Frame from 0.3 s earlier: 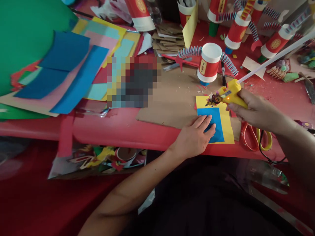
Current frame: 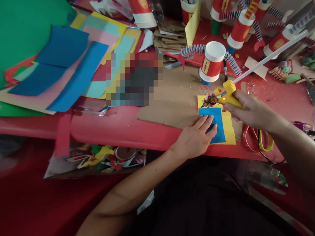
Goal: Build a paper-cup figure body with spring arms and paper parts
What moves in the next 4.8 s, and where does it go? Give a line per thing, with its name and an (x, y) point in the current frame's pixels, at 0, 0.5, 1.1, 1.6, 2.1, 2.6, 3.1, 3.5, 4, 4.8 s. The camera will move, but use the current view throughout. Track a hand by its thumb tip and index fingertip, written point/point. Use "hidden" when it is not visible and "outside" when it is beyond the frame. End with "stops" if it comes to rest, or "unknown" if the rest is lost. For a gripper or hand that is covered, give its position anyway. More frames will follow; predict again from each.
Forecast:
yellow hot glue gun: (225, 94) (223, 94) (224, 94) (225, 94) (234, 95) (246, 100) (252, 116) (256, 128) (257, 140) (257, 133)
right hand: (220, 106)/(227, 107) (218, 105)/(224, 105) (220, 105)/(224, 105) (222, 103)/(225, 104) (232, 105)/(234, 104) (244, 110)/(245, 110) (247, 125)/(247, 123) (251, 136)/(249, 133) (253, 149)/(252, 147) (251, 140)/(250, 137)

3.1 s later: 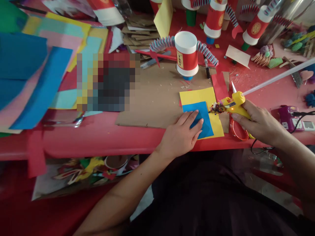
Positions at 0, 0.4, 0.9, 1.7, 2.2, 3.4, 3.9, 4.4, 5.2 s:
yellow hot glue gun: (234, 105) (240, 117) (241, 129) (241, 122) (232, 99) (230, 152) (216, 153) (233, 148) (256, 95)
right hand: (231, 115)/(232, 113) (237, 125)/(235, 123) (239, 137)/(239, 137) (236, 129)/(236, 126) (227, 109)/(227, 106) (228, 161)/(228, 151) (216, 163)/(214, 151) (232, 157)/(234, 158) unknown

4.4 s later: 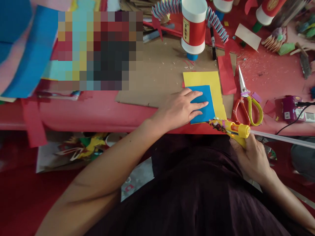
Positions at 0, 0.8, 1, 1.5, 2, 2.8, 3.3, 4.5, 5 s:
yellow hot glue gun: (236, 130) (263, 81) (268, 73) (268, 76) stops
scissors with orange and yellow handles: (246, 99) (246, 99) (246, 99) (246, 99) (246, 99) (246, 99) (246, 99) (258, 103) (249, 157)
left hand: (200, 111)/(207, 105) (199, 112)/(204, 105) (199, 111)/(203, 105) (195, 120)/(201, 111) (203, 133)/(204, 110) (200, 129)/(203, 114) (195, 126)/(205, 111) (201, 129)/(206, 124) (210, 119)/(214, 121)

